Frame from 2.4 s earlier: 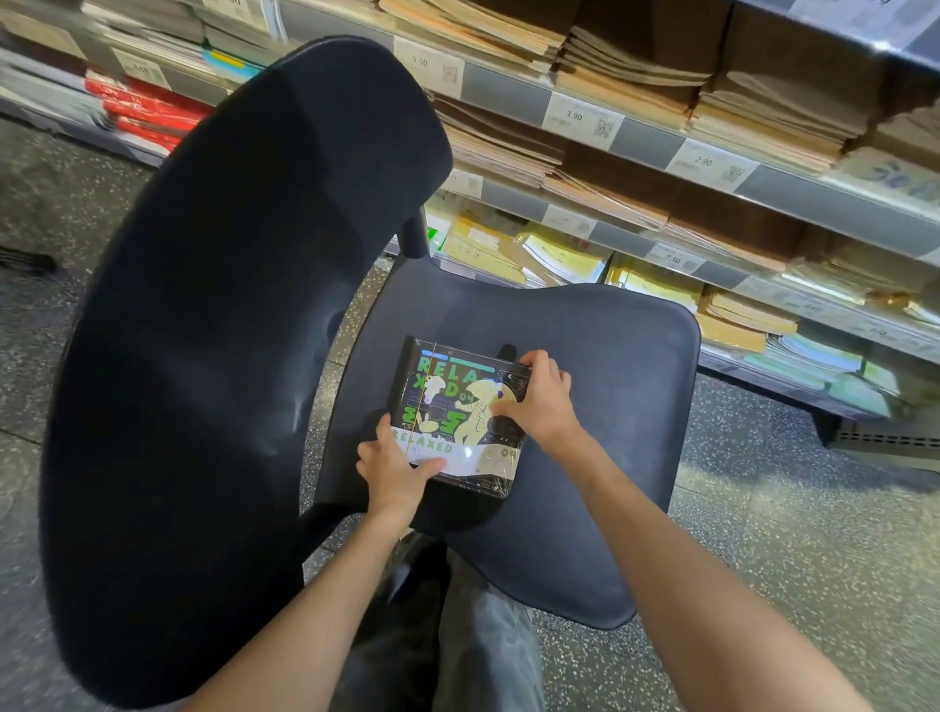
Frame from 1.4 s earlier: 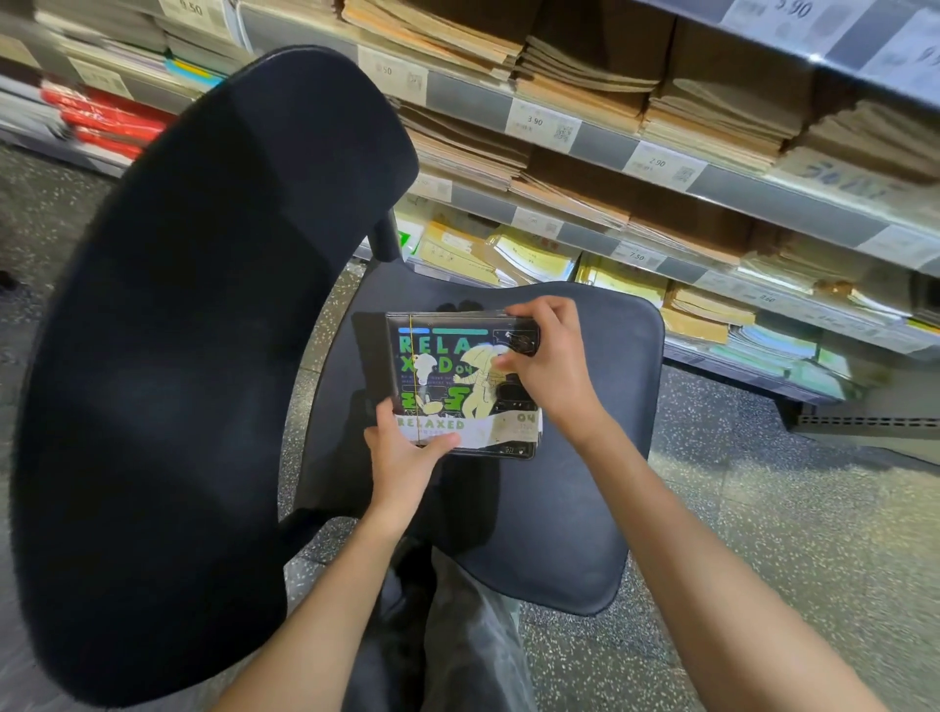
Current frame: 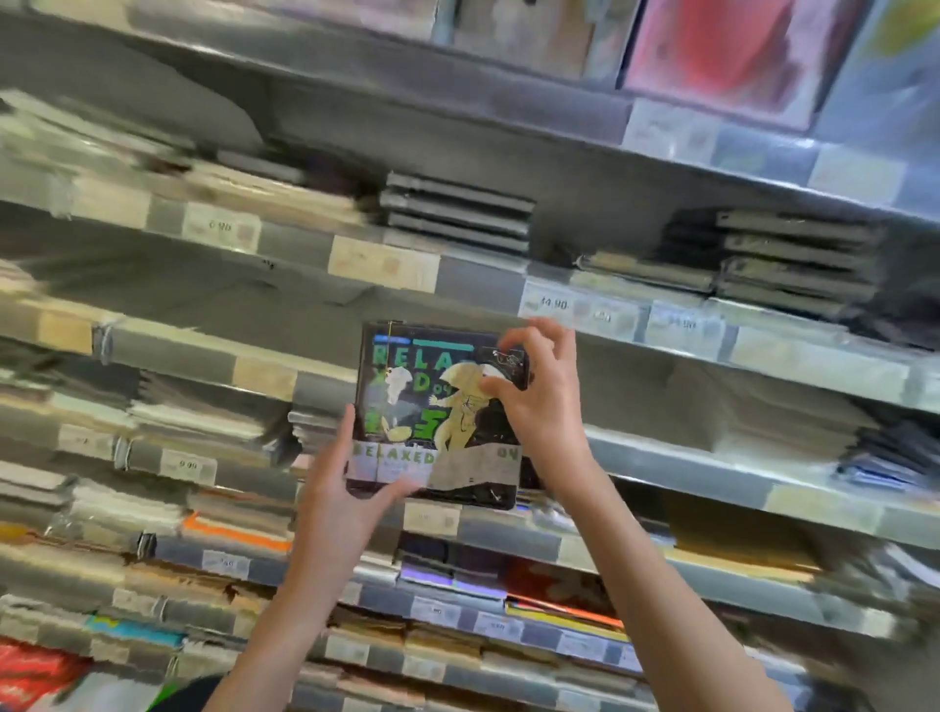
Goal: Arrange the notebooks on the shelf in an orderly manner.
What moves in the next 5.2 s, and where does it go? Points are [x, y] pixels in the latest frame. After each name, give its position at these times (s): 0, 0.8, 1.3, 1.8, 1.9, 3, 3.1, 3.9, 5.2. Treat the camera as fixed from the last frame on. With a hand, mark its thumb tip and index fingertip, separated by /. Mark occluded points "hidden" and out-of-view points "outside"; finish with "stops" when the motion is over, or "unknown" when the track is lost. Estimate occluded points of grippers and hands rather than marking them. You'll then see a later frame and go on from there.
black illustrated RELAXED notebooks: [438, 415] [447, 222] [472, 174] [466, 175] [466, 176] [473, 178] stops
short stack of wrapped notebooks: [643, 273] [643, 273] [643, 273] [643, 273] [643, 273] [643, 273] [643, 273] [654, 273] [670, 270]
left hand: [420, 484]/[352, 398] [423, 280]/[391, 208] [430, 162]/[395, 127] [426, 172]/[412, 150] [444, 193]/[428, 162] [626, 279]/[604, 269] [625, 280]/[601, 270] [646, 268]/[608, 252] [623, 266]/[591, 249]
right hand: [482, 381]/[496, 352] [512, 166]/[505, 145] [519, 214]/[512, 167] [516, 212]/[504, 142] [510, 195]/[508, 140] [745, 331]/[731, 311] [743, 331]/[734, 310] [709, 309]/[700, 289] [661, 311]/[661, 295]

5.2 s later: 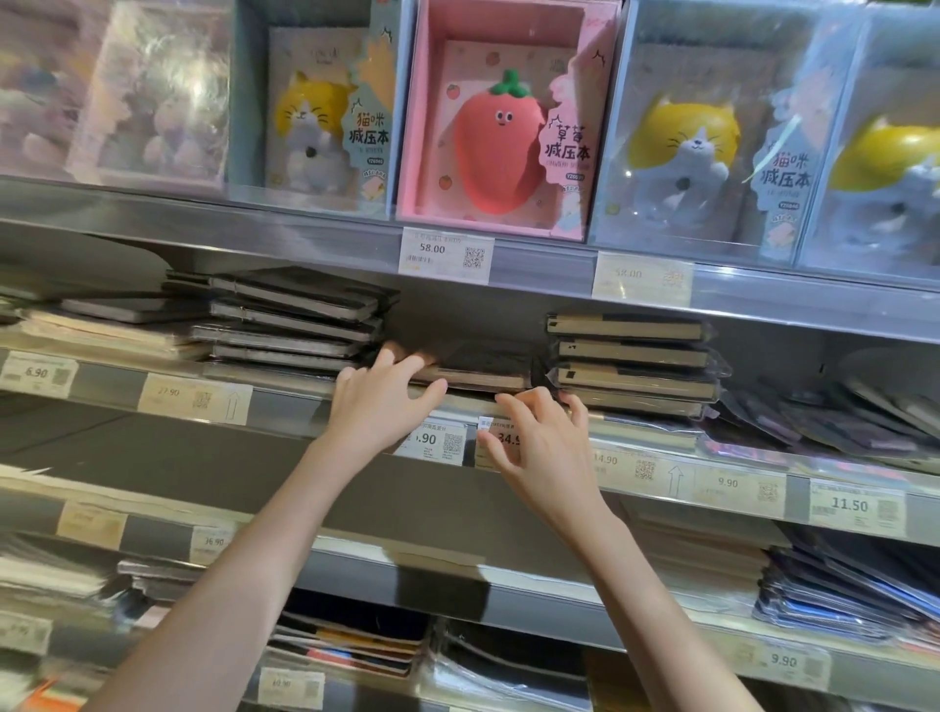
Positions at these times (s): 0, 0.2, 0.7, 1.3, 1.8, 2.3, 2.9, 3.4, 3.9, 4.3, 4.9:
left hand: [444, 378]/[425, 359] [444, 388]/[435, 365] [505, 403]/[513, 371] [580, 425]/[563, 406] [598, 439]/[560, 421] [599, 439]/[569, 416] [595, 440]/[572, 403] [595, 448]/[561, 402] [597, 444]/[564, 403] [562, 436]/[556, 386] [579, 429]/[573, 389]
right hand: [487, 424]/[503, 403] [490, 429]/[506, 405] [594, 455]/[595, 426] [663, 452]/[679, 422] [662, 447]/[674, 425] [665, 443]/[683, 436] [658, 457]/[706, 408] [660, 446]/[697, 391] [658, 451]/[701, 403] [665, 456]/[708, 386] [668, 448]/[716, 380]

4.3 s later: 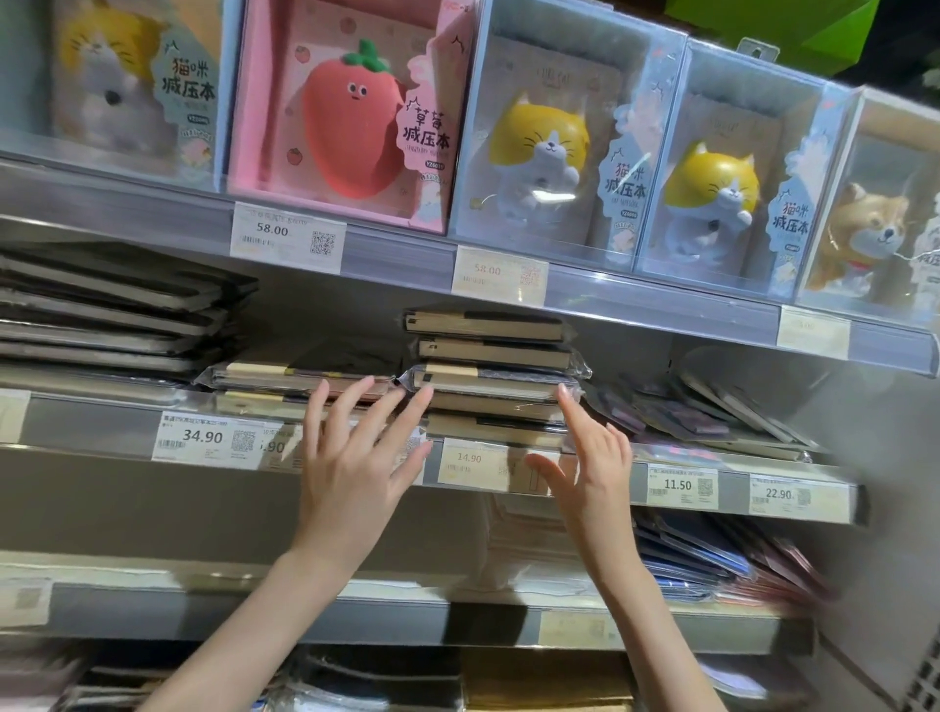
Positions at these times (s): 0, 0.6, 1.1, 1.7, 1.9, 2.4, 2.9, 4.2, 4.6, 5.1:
left hand: [424, 437]/[419, 384] [442, 428]/[440, 387] [439, 435]/[430, 383] [432, 443]/[425, 375] [427, 439]/[424, 377] [429, 374]/[411, 353] [471, 388]/[414, 338] [455, 358]/[416, 335] [455, 355]/[423, 344] [383, 385]/[370, 357]
right hand: [526, 451]/[564, 382] [528, 444]/[571, 376] [529, 443]/[567, 379] [533, 441]/[578, 380] [534, 441]/[578, 380] [534, 415]/[588, 350] [528, 403]/[564, 320] [545, 367]/[581, 321] [553, 368]/[591, 336] [552, 415]/[572, 370]

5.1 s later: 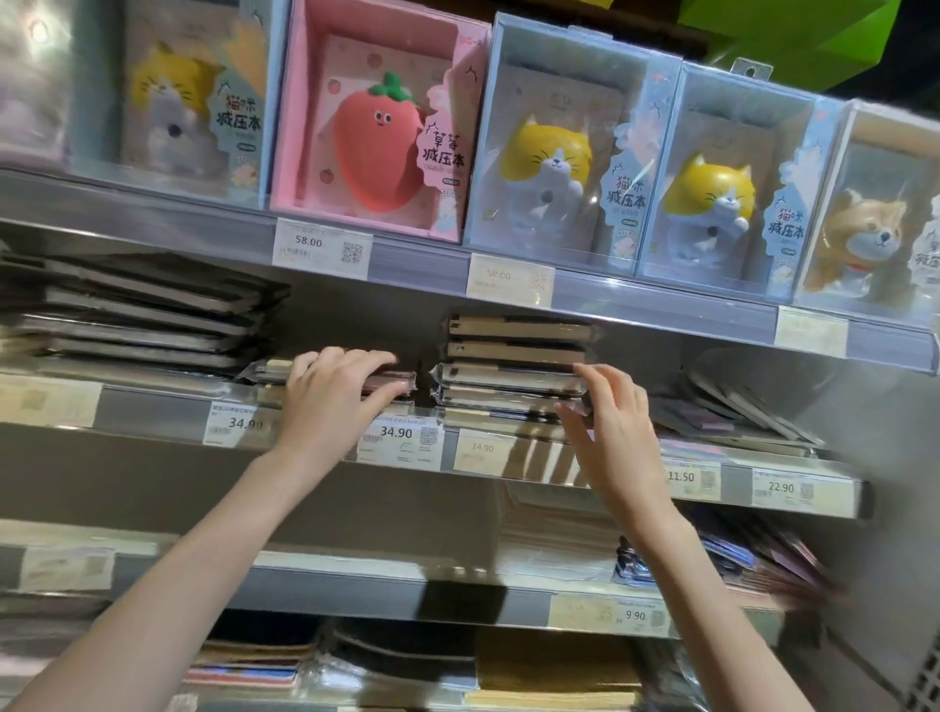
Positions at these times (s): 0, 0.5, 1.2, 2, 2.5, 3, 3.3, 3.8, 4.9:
short stack of wrapped notebooks: [331, 382] [334, 387] [340, 382] [344, 381] stops
stack of wrapped black notebooks: [135, 352] [135, 352] [135, 352] [135, 352] [135, 352] [176, 359] [182, 360] [183, 359] [182, 368]
left hand: [405, 379]/[393, 354] [274, 379]/[258, 349] [291, 365]/[293, 352] [296, 372]/[292, 340] [205, 372]/[218, 366] [21, 368]/[39, 349] [38, 352]/[50, 329] [74, 357]/[49, 321] [72, 362]/[46, 323]
right hand: [561, 408]/[579, 367] [418, 414]/[418, 381] [407, 388]/[408, 361] [409, 380]/[414, 364] [315, 369]/[323, 363] [205, 386]/[242, 381] [207, 405]/[241, 371] [197, 400]/[220, 358] [202, 401]/[240, 383]

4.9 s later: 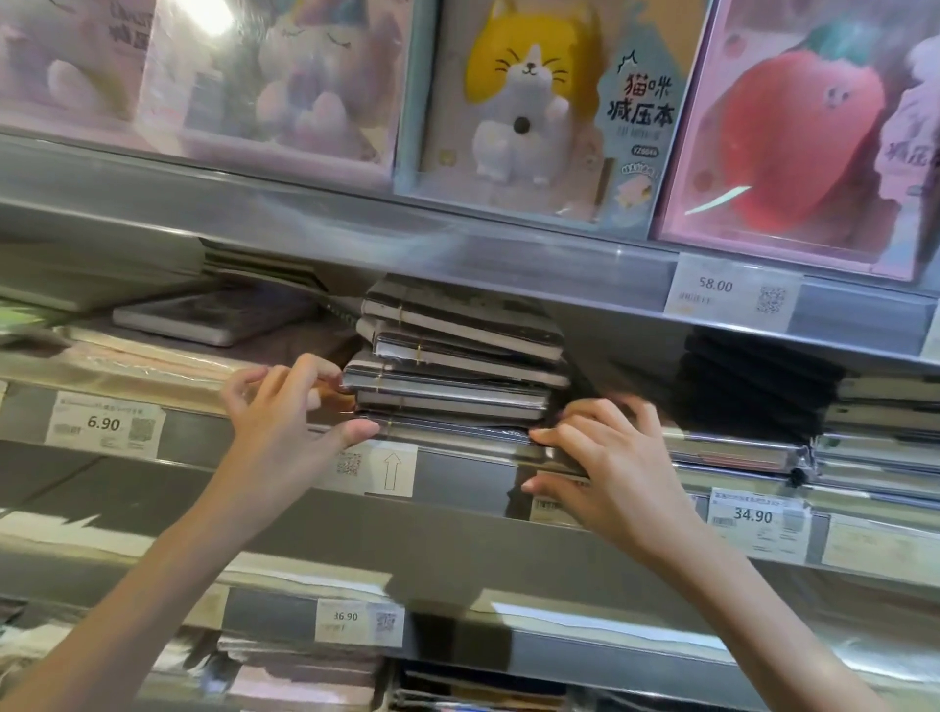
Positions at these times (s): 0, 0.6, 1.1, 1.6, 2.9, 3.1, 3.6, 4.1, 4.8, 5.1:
black illustrated RELAXED notebooks: [461, 332] [461, 332] [461, 332] [461, 332] [461, 332] [461, 332] [461, 332] [479, 336] stops
left hand: [379, 420]/[341, 369] [380, 421]/[346, 361] [373, 365]/[341, 377] [369, 360]/[337, 384] [380, 371]/[356, 364] [375, 369]/[347, 409] [378, 378]/[361, 354] [409, 351]/[385, 342] [415, 331]/[392, 323] [416, 342]/[395, 330]
right hand: [525, 470]/[538, 437] [529, 473]/[548, 435] [510, 458]/[549, 409] [512, 435]/[558, 446] [520, 446]/[577, 405] [522, 443]/[565, 408] [537, 440]/[575, 407] [546, 409]/[581, 367] [534, 420]/[566, 346] [549, 403]/[559, 338]

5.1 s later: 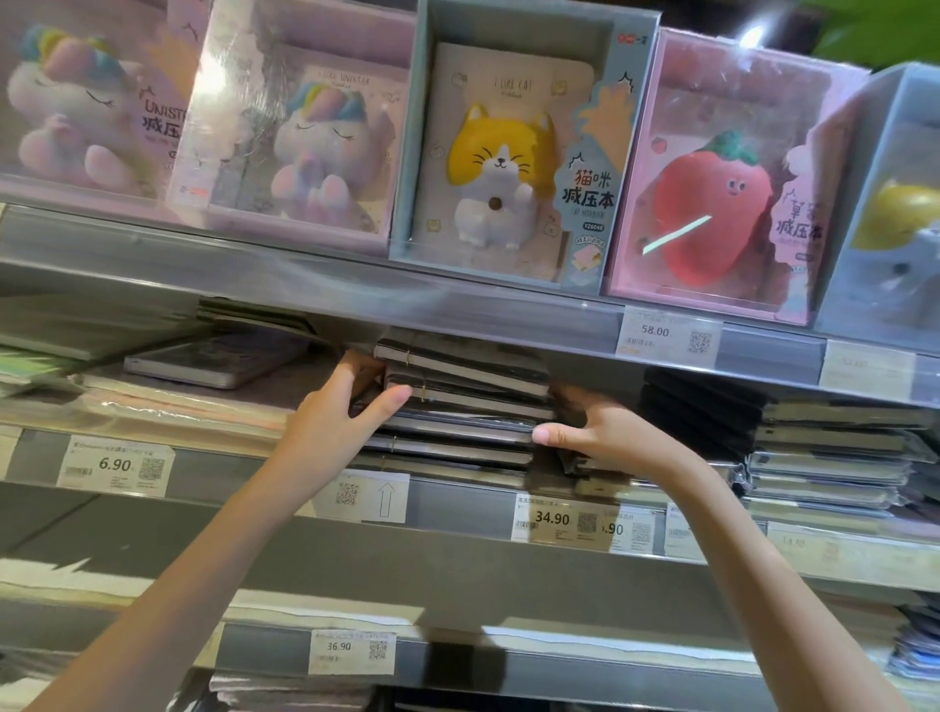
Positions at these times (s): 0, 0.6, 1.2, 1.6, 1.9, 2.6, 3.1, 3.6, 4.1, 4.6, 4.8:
left hand: [406, 382]/[387, 372] [405, 389]/[383, 373] [402, 391]/[367, 389] [401, 388]/[363, 382] [399, 380]/[372, 366] [404, 387]/[373, 366] [390, 394]/[366, 358] [395, 379]/[373, 362] [393, 376]/[377, 373] [364, 378]/[367, 365] [366, 372]/[361, 414]
right hand: [524, 433]/[531, 375] [527, 424]/[522, 379] [544, 419]/[520, 387] [534, 420]/[521, 392] [536, 399]/[522, 381] [524, 413]/[503, 375] [525, 421]/[520, 381] [531, 379]/[523, 366] [510, 418]/[531, 363] [510, 434]/[535, 409] [511, 424]/[538, 411]

